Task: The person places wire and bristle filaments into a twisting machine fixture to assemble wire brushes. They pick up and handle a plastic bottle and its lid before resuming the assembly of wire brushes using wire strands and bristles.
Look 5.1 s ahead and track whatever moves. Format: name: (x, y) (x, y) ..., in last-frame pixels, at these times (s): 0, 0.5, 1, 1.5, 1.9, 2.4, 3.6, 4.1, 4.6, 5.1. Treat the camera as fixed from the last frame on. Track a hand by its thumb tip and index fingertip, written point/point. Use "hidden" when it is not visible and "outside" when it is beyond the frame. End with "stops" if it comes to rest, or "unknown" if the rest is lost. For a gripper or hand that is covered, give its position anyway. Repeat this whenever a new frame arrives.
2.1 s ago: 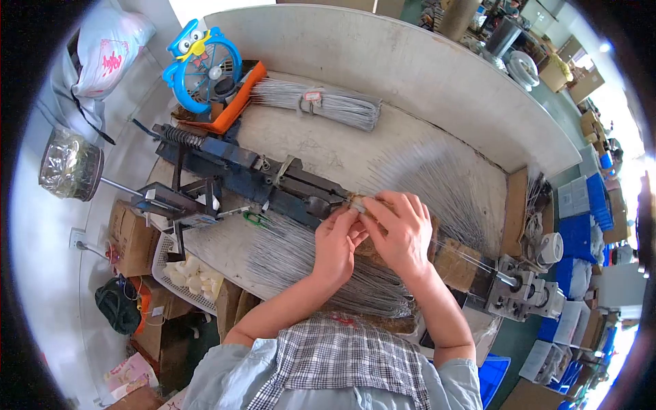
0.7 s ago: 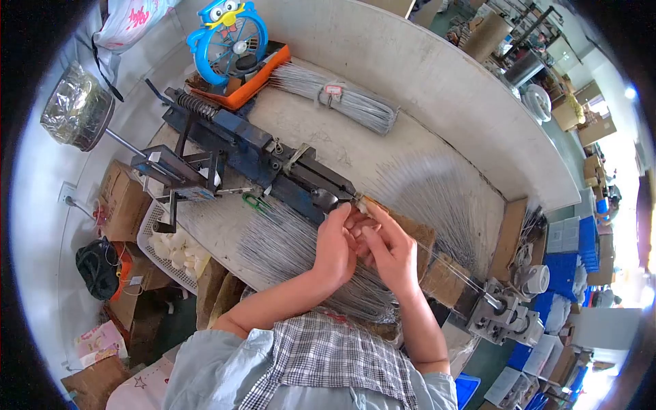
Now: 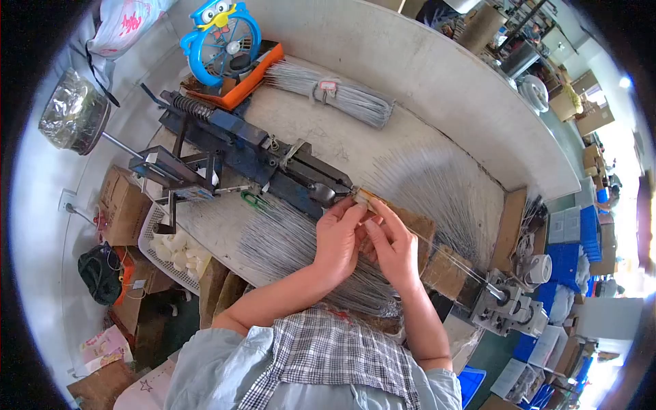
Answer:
small brass bristle guide: (369, 199) (370, 199) (364, 195) (370, 200) (371, 200) (365, 198) (371, 200) (363, 215) stops
black dispenser lever: (169, 216) (169, 216) (169, 216) (169, 216) (169, 216) (169, 216) (169, 216) (169, 216) (146, 213) (168, 217)
folded steel brush wire: (433, 247) (433, 247) (433, 247) (433, 247) (433, 247) (433, 247) (414, 236) (423, 240) stops
tuft of white bristles: (363, 202) (369, 204) (361, 200) (367, 205) (369, 204) (364, 202) (370, 205) (382, 210) stops
left hand: (361, 204)/(367, 200) (350, 202)/(366, 202) (363, 205)/(368, 200) (348, 202)/(363, 200) (353, 204)/(367, 204) (350, 204)/(363, 201) (356, 202)/(367, 197) (314, 222)/(324, 213) (140, 207)/(149, 212) (263, 220)/(272, 221)
right hand: (368, 226)/(374, 201) (362, 236)/(359, 217) (367, 223)/(370, 199) (368, 236)/(365, 216) (363, 234)/(363, 212) (364, 224)/(370, 198) (399, 233)/(402, 222) (402, 290)/(405, 279) (390, 298)/(394, 292) (392, 302)/(396, 299)

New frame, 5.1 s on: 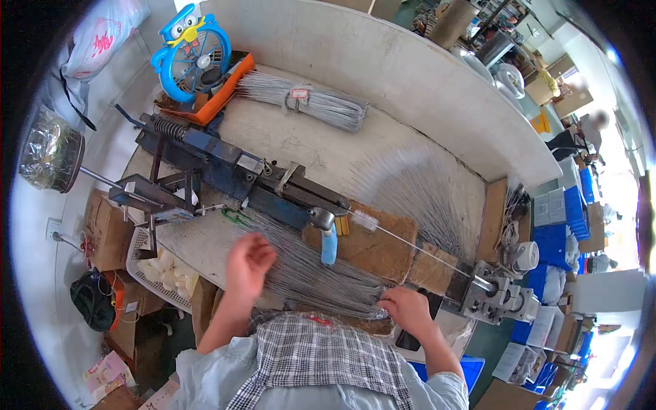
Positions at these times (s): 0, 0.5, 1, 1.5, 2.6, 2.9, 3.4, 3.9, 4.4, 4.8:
small brass bristle guide: (341, 224) (341, 224) (341, 224) (341, 224) (341, 224) (341, 224) (341, 224) (341, 224) (337, 237) (348, 248)
blue-handled clamp lever: (328, 242) (334, 237) (273, 211) (273, 211) (273, 211) (273, 211) (327, 235) (320, 227) (304, 223) (304, 223)
folded steel brush wire: (407, 243) (407, 243) (400, 235) (440, 222) hidden hidden hidden hidden hidden hidden
folded steel brush wire: hidden hidden hidden (439, 252) (422, 267) (396, 238) (416, 249) (395, 238) stops
left hand: (246, 236)/(255, 236) (334, 214)/(349, 240) (398, 242)/(405, 231) (429, 227)/(442, 219) (350, 279)/(354, 273) (355, 257)/(362, 264) (320, 215)/(320, 245) (339, 243)/(333, 236) (209, 213)/(218, 216) (207, 215)/(212, 216)
right hand: (381, 304)/(385, 301) (398, 295)/(402, 292) (401, 295)/(399, 286) (473, 268)/(473, 261) (470, 275)/(471, 268) (389, 241)/(387, 234) (334, 206)/(337, 203) (348, 253)/(351, 242) (343, 243)/(348, 232) (357, 253)/(358, 240)

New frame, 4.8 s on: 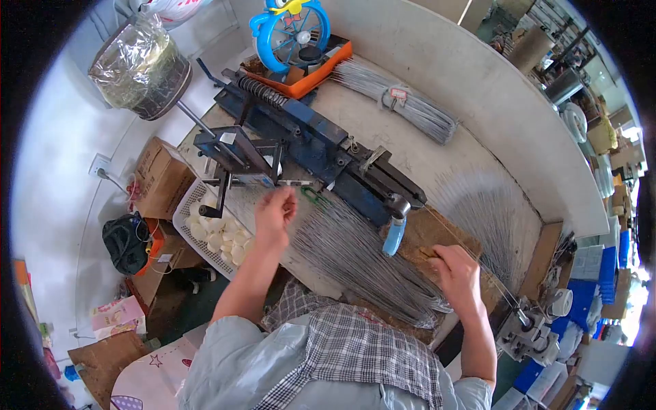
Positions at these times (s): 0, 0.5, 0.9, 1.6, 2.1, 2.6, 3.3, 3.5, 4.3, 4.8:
small brass bristle guide: (427, 254) (476, 245) (472, 265) (441, 221) (444, 221) (439, 219) (440, 218) (442, 216) (436, 212) (438, 218)
folded steel brush wire: (474, 257) (474, 257) (474, 257) (474, 257) (513, 287) (506, 287) (496, 265) stops
tuft of white bristles: hidden (451, 233) (446, 226) (433, 219) (433, 215) (435, 221) (436, 221) (434, 219) (431, 216) (435, 220)
left hand: (289, 188)/(293, 191) (448, 239)/(450, 240) (445, 232)/(445, 234) (427, 214)/(434, 231) (420, 213)/(431, 216) (431, 225)/(436, 220) (428, 219)/(436, 220) (432, 220)/(439, 218) (431, 219)/(439, 216) (411, 212)/(432, 214)
right hand: (434, 261)/(437, 248) (482, 254)/(486, 243) (481, 268)/(484, 259) (450, 224)/(450, 218) (443, 230)/(451, 217) (452, 242)/(457, 230) (430, 253)/(431, 230) (429, 252)/(444, 223) (429, 239)/(439, 212) (425, 252)/(426, 230)

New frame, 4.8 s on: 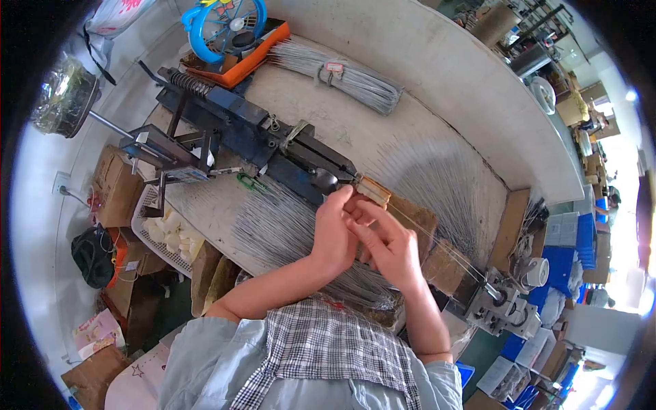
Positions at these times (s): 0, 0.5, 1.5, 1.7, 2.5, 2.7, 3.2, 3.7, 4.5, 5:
small brass bristle guide: (373, 190) (370, 187) (373, 188) (372, 188) (370, 186) (369, 188) (370, 187) (373, 189) (370, 191) (364, 203)
tuft of white bristles: (370, 193) (370, 192) (373, 193) (372, 193) (370, 190) (371, 192) (371, 191) (374, 193) (381, 196) (394, 205)
left hand: (342, 187)/(367, 187) (362, 193)/(371, 187) (339, 187)/(371, 194) (341, 183)/(370, 186) (361, 192)/(370, 186) (362, 191)/(371, 184) (371, 198)/(371, 185) (375, 199)/(372, 185) (336, 179)/(367, 184) (231, 188)/(236, 184)
right hand: (359, 229)/(360, 204) (372, 218)/(378, 191) (360, 217)/(356, 197) (360, 229)/(355, 207) (377, 221)/(380, 194) (375, 219)/(384, 192) (376, 223)/(387, 195) (405, 222)/(413, 203) (405, 227)/(409, 217) (402, 292)/(404, 285)

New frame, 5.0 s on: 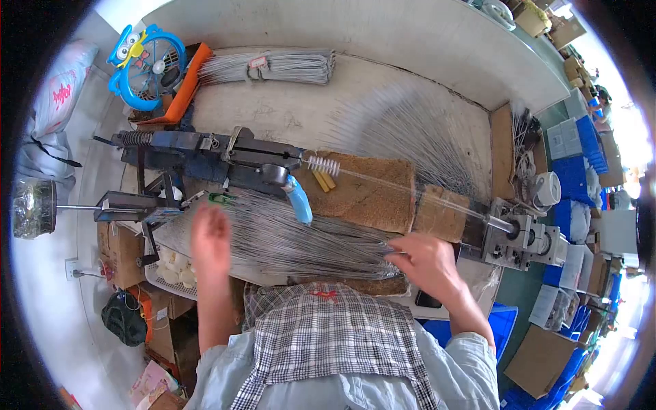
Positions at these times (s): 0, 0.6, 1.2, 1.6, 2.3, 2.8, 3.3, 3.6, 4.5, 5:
small brass bristle guide: (324, 180) (324, 180) (324, 180) (324, 180) (324, 180) (324, 180) (324, 180) (324, 180) (324, 180) (322, 199)
blue-handled clamp lever: (297, 200) (297, 200) (319, 198) (278, 188) (244, 187) (244, 187) (244, 187) (244, 187) (284, 194) (259, 190)
folded steel brush wire: (402, 189) (402, 189) (402, 189) (402, 189) (402, 189) (441, 151) hidden hidden hidden hidden
folded steel brush wire: hidden hidden hidden hidden hidden (427, 199) (407, 201) (380, 186) stops
left hand: (201, 213)/(206, 207) (149, 240)/(162, 239) (343, 201)/(345, 206) (257, 190)/(326, 205) (374, 208)/(374, 196) (422, 136)/(432, 129) (310, 232)/(312, 222) (287, 217)/(295, 211) (318, 197)/(314, 196) (211, 201)/(219, 202)
right hand: (393, 256)/(394, 247) (392, 257)/(396, 251) (391, 255)/(391, 252) (393, 248)/(387, 239) (403, 250)/(403, 241) (474, 213)/(474, 209) (465, 210)/(467, 202) (320, 175)/(325, 168) (335, 210)/(332, 194) (332, 204)/(333, 193)

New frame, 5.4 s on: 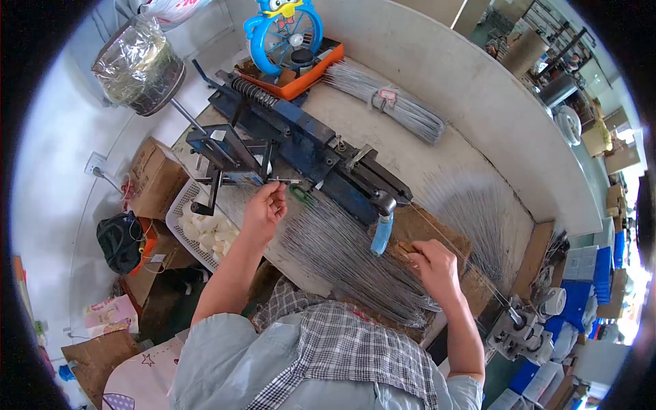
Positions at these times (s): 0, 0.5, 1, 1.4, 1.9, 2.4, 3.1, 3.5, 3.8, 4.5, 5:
small brass bristle guide: (408, 251) (456, 244) (458, 253) (423, 209) (429, 216) (423, 208) (426, 216) (425, 214) (422, 213) (421, 210) (425, 214)
folded steel brush wire: (464, 257) (464, 257) (464, 257) (464, 257) (464, 257) (497, 278) (484, 261) stops
tuft of white bristles: hidden (442, 232) (427, 216) (419, 213) (419, 213) (417, 212) (424, 220) (423, 217) (419, 215) (416, 213) (423, 217)
left hand: (272, 182)/(280, 187) (436, 240)/(440, 245) (427, 225)/(429, 231) (417, 216)/(421, 227) (402, 202)/(420, 217) (411, 213)/(422, 216) (412, 215)/(424, 215) (413, 217)/(424, 214) (417, 219)/(423, 215) (415, 215)/(423, 214) (396, 213)/(423, 224)
right hand: (414, 257)/(416, 245) (464, 252)/(466, 241) (470, 260)/(471, 249) (435, 219)/(433, 214) (434, 224)/(439, 215) (426, 230)/(433, 213) (424, 248)/(429, 236) (418, 248)/(420, 228) (422, 241)/(432, 218) (417, 236)/(425, 211) (409, 237)/(403, 219)

